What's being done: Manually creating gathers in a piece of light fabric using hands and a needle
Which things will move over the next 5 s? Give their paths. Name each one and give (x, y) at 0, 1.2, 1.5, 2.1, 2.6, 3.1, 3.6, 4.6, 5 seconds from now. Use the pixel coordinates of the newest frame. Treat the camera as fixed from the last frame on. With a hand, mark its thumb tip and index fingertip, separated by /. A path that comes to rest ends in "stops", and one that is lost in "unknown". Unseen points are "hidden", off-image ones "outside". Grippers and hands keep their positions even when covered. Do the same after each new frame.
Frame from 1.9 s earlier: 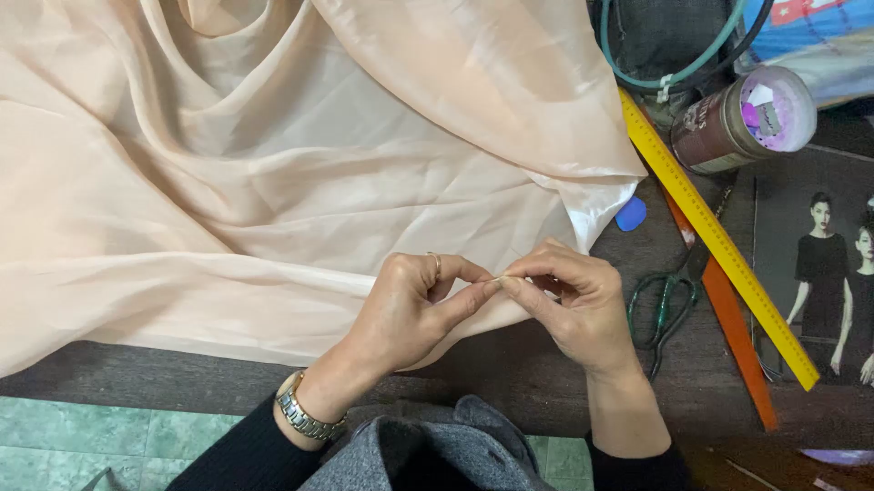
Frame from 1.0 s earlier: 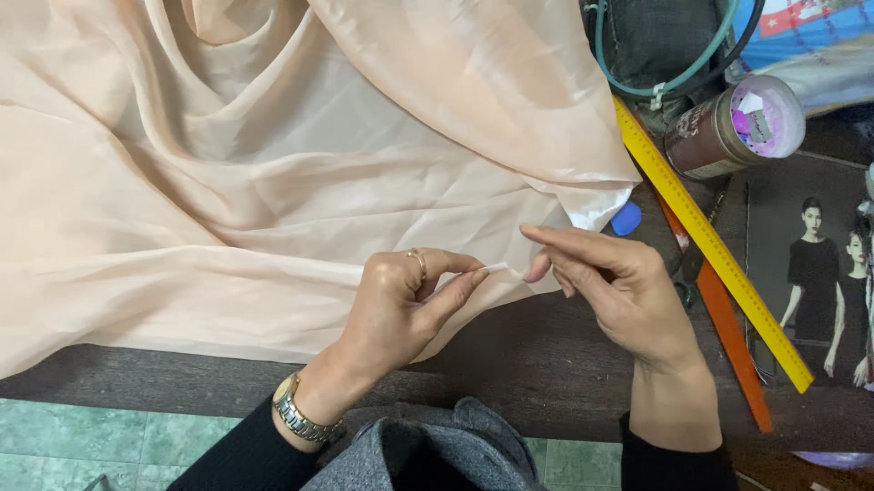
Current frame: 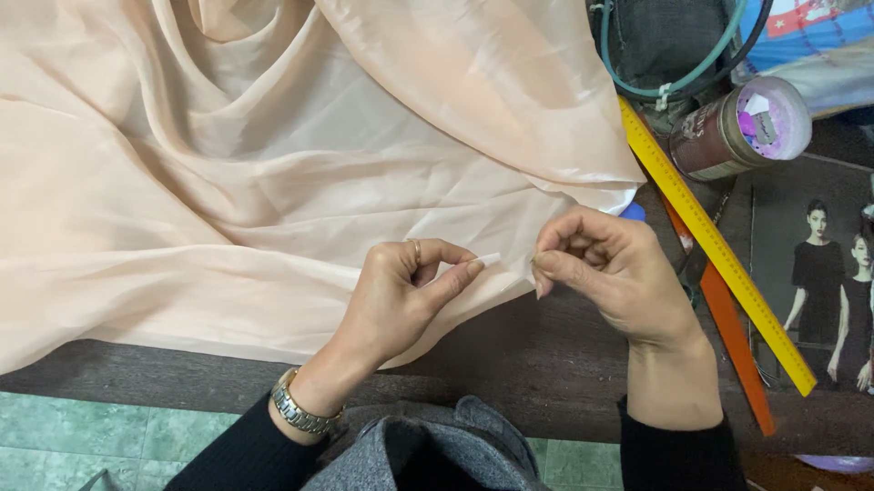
sewing needle with thread: (533, 258) (507, 252) (513, 260) (503, 266) (498, 266) (493, 274) (505, 274) (506, 269) (507, 264)
left hand: (474, 270)/(477, 270) (473, 269)/(476, 269) (474, 273)/(477, 271) (474, 275)/(477, 275) (473, 275)/(476, 272) (485, 286)/(488, 281) (475, 286)/(482, 286) (477, 281)/(464, 276) (470, 286)/(463, 281)
right hand: (532, 259)/(531, 255) (513, 253)/(509, 246) (524, 263)/(525, 260) (512, 275)/(537, 278) (509, 274)/(532, 281) (498, 281)/(517, 286) (512, 276)/(535, 279) (512, 273)/(530, 271) (519, 264)/(541, 264)

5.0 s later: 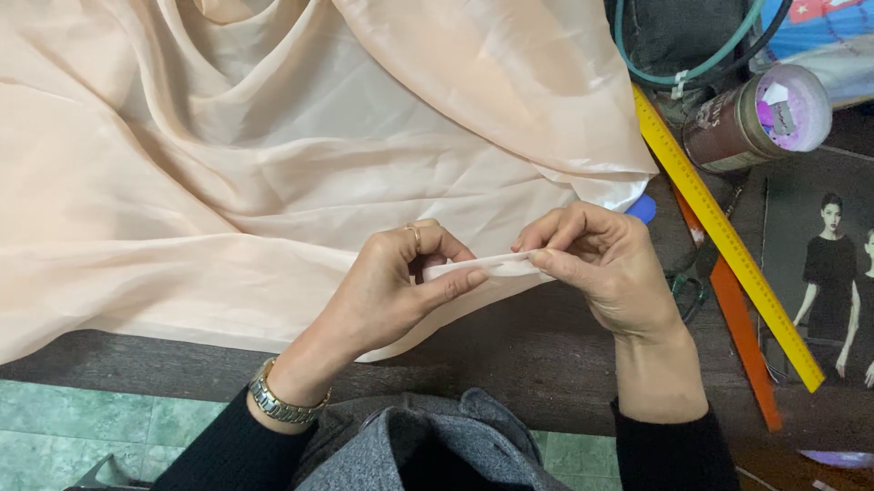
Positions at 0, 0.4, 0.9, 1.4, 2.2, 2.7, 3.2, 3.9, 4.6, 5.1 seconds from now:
sewing needle with thread: (516, 258) (505, 257) (515, 249) (560, 237) (565, 238) (555, 239) (547, 242) (532, 252) (523, 247) (498, 257)
left hand: (479, 280)/(471, 275) (487, 272)/(486, 271) (477, 270)/(472, 265) (451, 261)/(443, 246) (451, 257)/(447, 249) (433, 275)/(437, 270) (478, 262)/(478, 252) (482, 261)/(481, 259) (479, 260)/(478, 259) (485, 279)/(491, 273)
right hand: (529, 258)/(551, 259) (514, 263)/(534, 265) (518, 251)/(536, 259) (572, 240)/(593, 252) (574, 238)/(593, 253) (565, 238)/(583, 250) (554, 241)/(570, 253) (539, 249)/(556, 257) (530, 245)/(550, 254) (509, 258)/(524, 267)

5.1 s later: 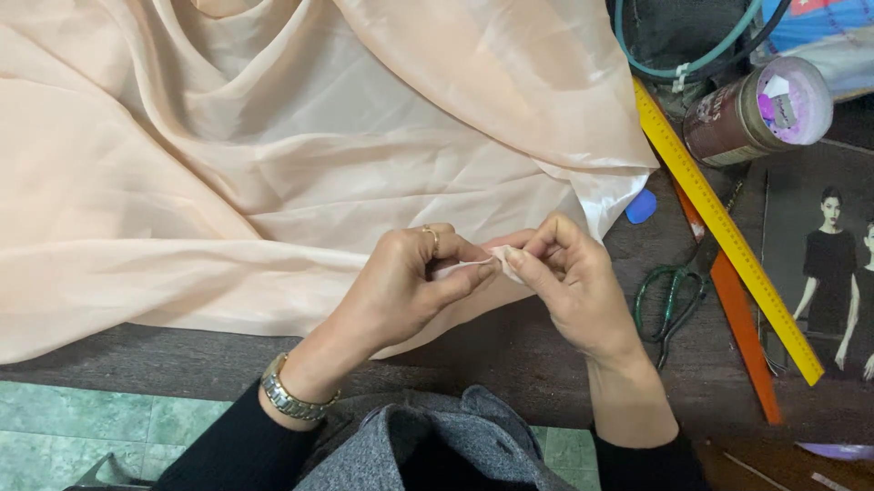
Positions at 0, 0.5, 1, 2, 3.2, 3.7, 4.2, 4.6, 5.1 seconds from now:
sewing needle with thread: (498, 254) (511, 255) (529, 252) (560, 249) (550, 253) (541, 257) (534, 255) (529, 257) (503, 262)
left hand: (486, 275)/(491, 270) (470, 274)/(471, 273) (461, 268)/(450, 263) (447, 259)/(445, 243) (432, 274)/(454, 256) (470, 272)/(471, 256) (486, 282)/(480, 266) (492, 281)/(488, 273) (496, 281)/(497, 275)
right hand: (509, 254)/(524, 264) (520, 250)/(540, 258) (539, 253)/(560, 258) (571, 249)/(592, 254) (556, 249)/(580, 256) (548, 253)/(571, 260) (543, 251)/(564, 256) (535, 251)/(560, 259) (507, 260)/(524, 268)

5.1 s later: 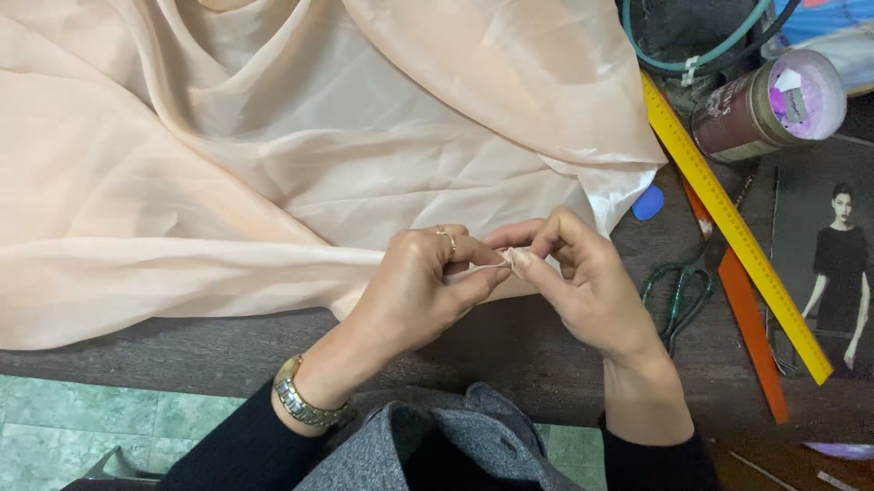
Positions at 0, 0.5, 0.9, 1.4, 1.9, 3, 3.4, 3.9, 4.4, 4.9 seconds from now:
sewing needle with thread: (508, 258) (528, 251) (521, 252) (498, 257) (514, 254) (558, 248) (559, 247) (558, 244) (550, 241) (525, 243)
left hand: (500, 277)/(502, 272) (485, 275)/(488, 272) (482, 267)/(481, 264) (489, 281)/(489, 273) (468, 273)/(468, 270) (456, 261)/(454, 235) (457, 255)/(452, 242) (453, 257)/(451, 250) (430, 269)/(435, 259) (471, 265)/(473, 259)
right hand: (512, 256)/(529, 264) (539, 246)/(559, 254) (532, 248)/(553, 255) (509, 252)/(527, 263) (524, 247)/(545, 255) (560, 245)/(580, 245) (563, 242)/(583, 245) (563, 242)/(582, 245) (555, 239)/(576, 241) (533, 239)/(553, 244)

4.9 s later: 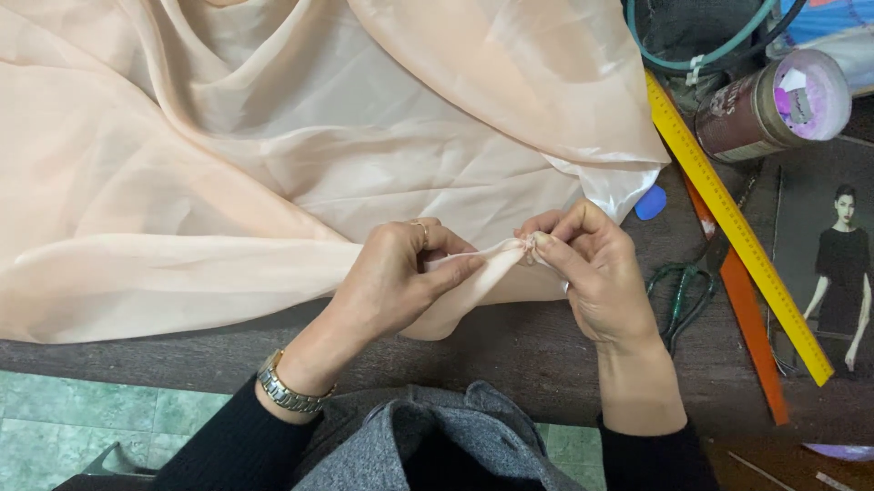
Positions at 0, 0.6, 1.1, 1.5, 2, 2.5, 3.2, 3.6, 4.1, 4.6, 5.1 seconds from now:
sewing needle with thread: (527, 243) (498, 252) (507, 249) (504, 257) (517, 250) (494, 257) (509, 252) (490, 253) (488, 250) (485, 253) (479, 250)
right hand: (535, 239)/(556, 243) (506, 246)/(521, 253) (519, 243)/(539, 250) (509, 247)/(530, 252) (524, 243)/(547, 250) (499, 252)/(514, 259) (512, 246)/(528, 249) (495, 243)/(493, 251) (496, 243)/(486, 248) (490, 267)/(496, 234) (486, 259)/(491, 247)

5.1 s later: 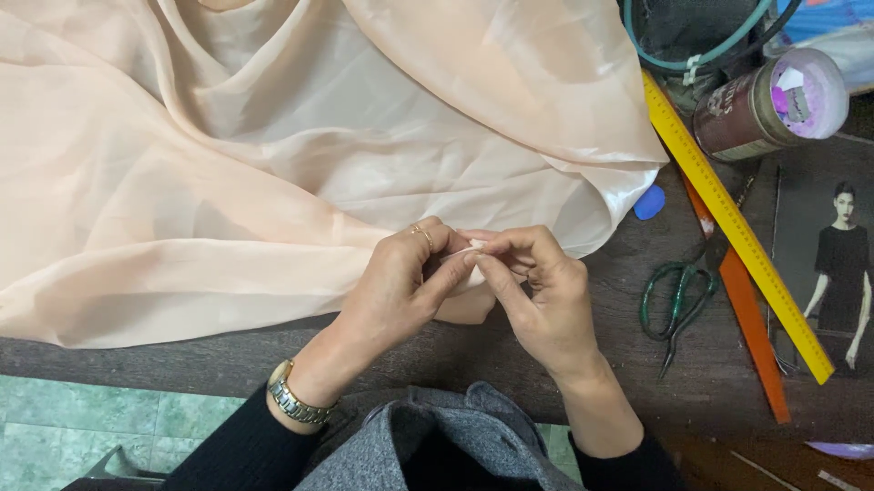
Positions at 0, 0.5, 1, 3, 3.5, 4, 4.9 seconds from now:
peach sheer fabric: (332, 162) (320, 159) (308, 161) (262, 143) (275, 111) (306, 98) (311, 97)
sewing needle with thread: (477, 251) (572, 217) (696, 172) hidden outside outside outside
left hand: (475, 257)/(464, 267) (462, 244)/(457, 249) (454, 255)/(464, 250) (324, 166)/(332, 182) (330, 146)/(321, 180) (318, 153)/(320, 172) (340, 153)/(343, 176)
right hand: (483, 260)/(488, 247) (542, 223)/(536, 230) (691, 180)/(686, 183) unknown

